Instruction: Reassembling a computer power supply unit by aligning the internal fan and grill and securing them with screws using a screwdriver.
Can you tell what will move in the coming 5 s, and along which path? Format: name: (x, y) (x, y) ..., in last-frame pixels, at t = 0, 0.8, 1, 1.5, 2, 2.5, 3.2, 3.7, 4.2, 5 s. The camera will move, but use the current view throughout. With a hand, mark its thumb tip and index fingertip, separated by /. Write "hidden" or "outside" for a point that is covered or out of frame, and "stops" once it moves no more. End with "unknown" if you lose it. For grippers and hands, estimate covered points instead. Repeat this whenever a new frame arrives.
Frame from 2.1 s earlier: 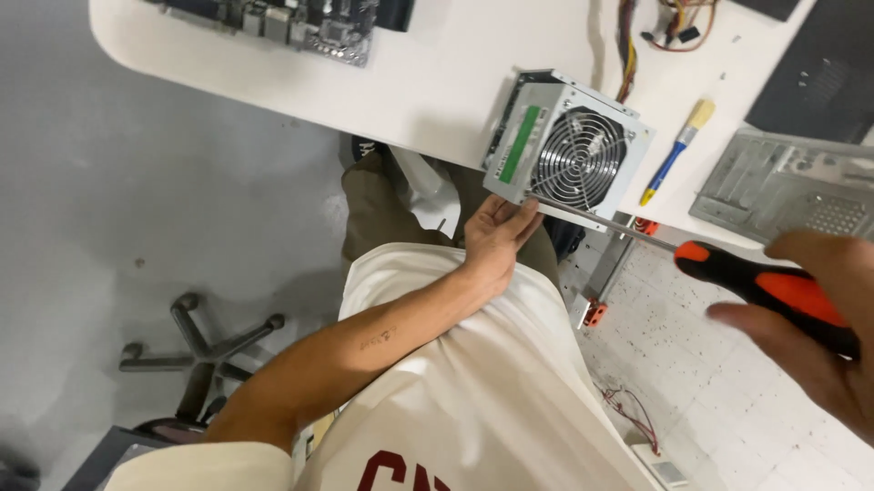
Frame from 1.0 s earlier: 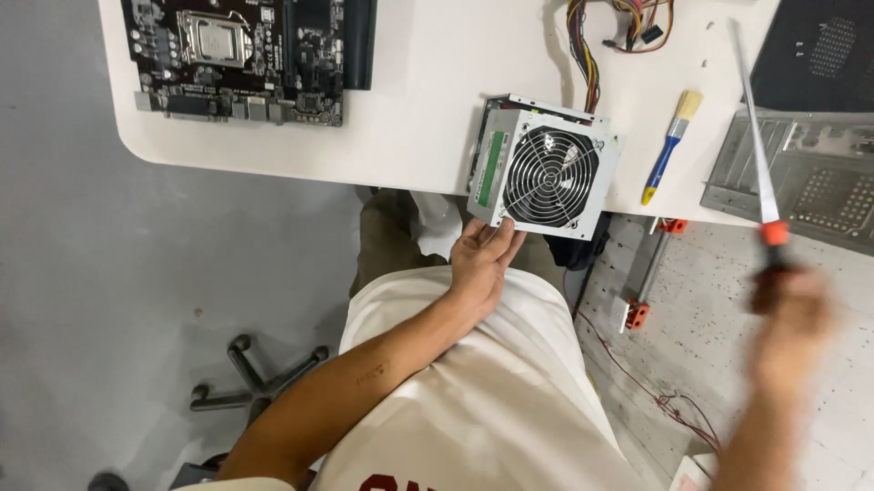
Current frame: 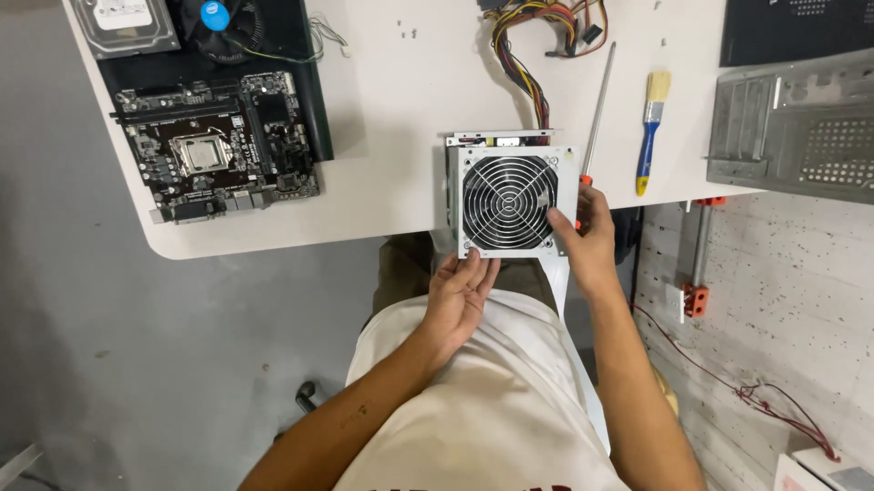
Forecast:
grey power supply unit with fan grill: (509, 200) (512, 210) (519, 209) (514, 220) (514, 218) (513, 214) (499, 214) (499, 212) (508, 212) (508, 210)
small silver screw: (662, 41) (662, 41) (662, 41) (662, 41) (668, 43) (596, 99) (474, 193) (473, 189) stops
left hand: (477, 248)/(468, 257) (468, 165)/(464, 143) (491, 184)/(486, 160) (471, 197)/(479, 173) (473, 198)/(488, 177) (476, 200)/(487, 172) (471, 201)/(483, 176) (471, 199)/(486, 174) (480, 197)/(489, 167) (463, 168)/(477, 170)
right hand: (550, 209)/(569, 187) (555, 215)/(569, 184) (553, 219)/(570, 183) (550, 220)/(561, 182) (669, 48)/(673, 43) (586, 105)/(581, 100) (476, 196)/(476, 184) (470, 187)/(492, 167) (534, 175)/(533, 167) (607, 174)/(605, 147)

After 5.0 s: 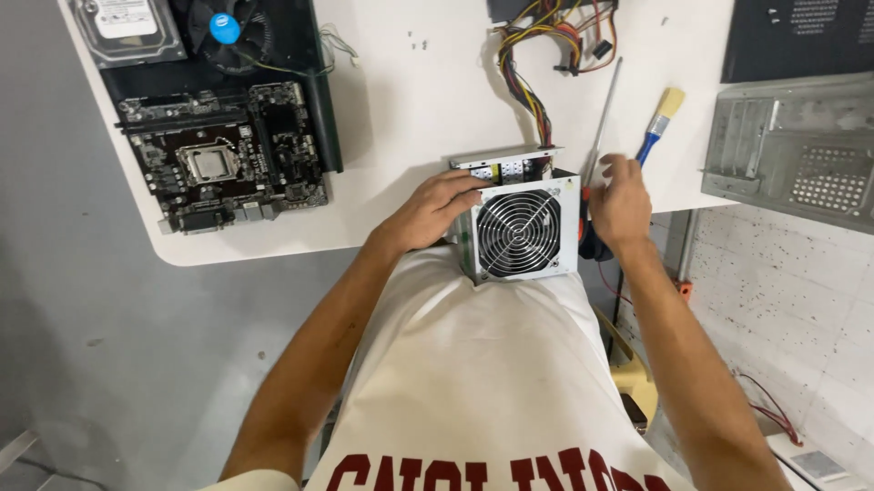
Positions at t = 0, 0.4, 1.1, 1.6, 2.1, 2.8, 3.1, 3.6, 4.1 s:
long screwdriver with orange and black handle: (586, 191) (588, 202) (632, 257) (611, 248) (586, 258) (513, 295) (502, 289) (516, 260) (528, 267)
grey power supply unit with fan grill: (518, 229) (513, 226) (511, 227) (511, 230) (511, 230) (504, 232) stops
left hand: (476, 189)/(488, 189) (473, 194)/(485, 185) (472, 195)/(487, 184) (470, 194)/(488, 183) (469, 195)/(486, 185) (467, 194)/(474, 204) (464, 194)/(476, 198) (455, 187)/(482, 188) (456, 186)/(480, 185)
right hand: (608, 186)/(608, 160) (588, 225)/(579, 218) (687, 279)/(729, 248) (666, 258)/(704, 233) (619, 277)/(631, 236) (594, 334)/(592, 275) (608, 308)/(588, 271) (603, 275)/(588, 221) (616, 294)/(604, 246)

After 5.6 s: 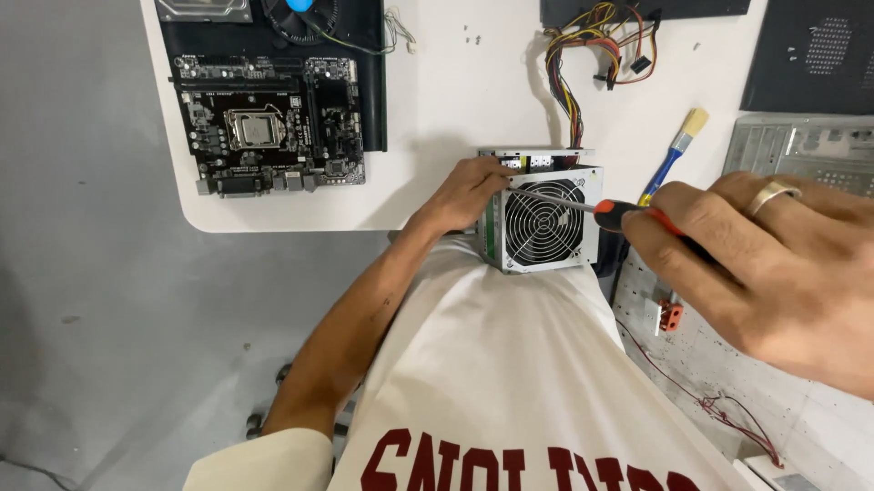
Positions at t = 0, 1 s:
right hand: (674, 231)/(645, 210) (655, 250)/(657, 212)

